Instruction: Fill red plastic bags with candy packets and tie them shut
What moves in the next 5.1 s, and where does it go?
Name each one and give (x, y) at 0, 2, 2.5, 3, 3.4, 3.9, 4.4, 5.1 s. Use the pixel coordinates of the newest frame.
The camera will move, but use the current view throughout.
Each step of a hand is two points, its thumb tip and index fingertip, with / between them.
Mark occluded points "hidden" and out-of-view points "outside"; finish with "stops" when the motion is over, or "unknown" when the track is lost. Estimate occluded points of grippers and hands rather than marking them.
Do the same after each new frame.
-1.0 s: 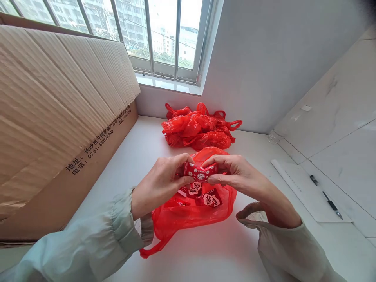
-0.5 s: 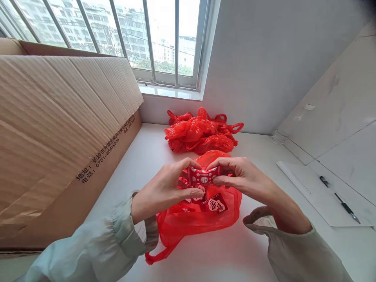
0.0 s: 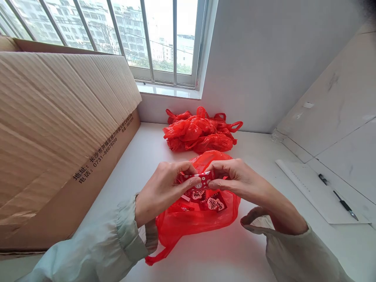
red plastic bag: (197, 210) (199, 207) (199, 206) (204, 203) (207, 205) (206, 204) stops
red candy packet: (201, 182) (196, 214) stops
red candy packet with white edges: (197, 195) (188, 197) (189, 191) (194, 189) (199, 192) stops
right hand: (211, 183)/(212, 188) (214, 203)/(211, 215) (189, 196)/(191, 192) (192, 191)/(190, 189) (205, 196)/(196, 194) (209, 200)/(198, 194) (211, 198)/(203, 197) (213, 204)/(201, 202)

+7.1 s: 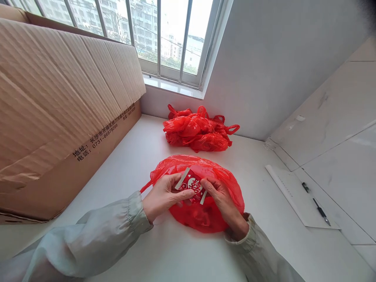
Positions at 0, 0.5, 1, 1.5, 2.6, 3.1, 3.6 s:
red plastic bag: (199, 194) (199, 194) (199, 194) (199, 194) (195, 194) (198, 193) (192, 177)
red candy packet with white edges: (192, 186) (190, 193) (192, 193) (192, 188) (183, 181) hidden hidden
left hand: (198, 192)/(194, 190) (198, 185)/(184, 193) (198, 185)/(187, 193) unknown
right hand: (201, 180)/(203, 193) (197, 186)/(203, 197) (197, 186)/(207, 198) (199, 184)/(202, 188) (212, 182)/(200, 175) (231, 180)/(223, 180) (225, 169)/(223, 172)

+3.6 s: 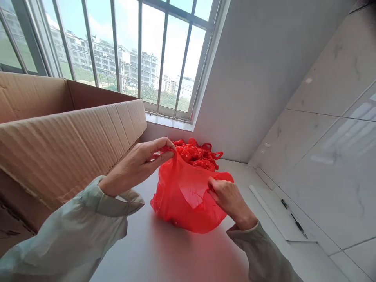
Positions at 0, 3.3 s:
red plastic bag: (189, 196) (196, 171)
left hand: (178, 149)/(178, 153) (172, 159)/(184, 163)
right hand: (214, 190)/(213, 193) (225, 169)/(221, 150)

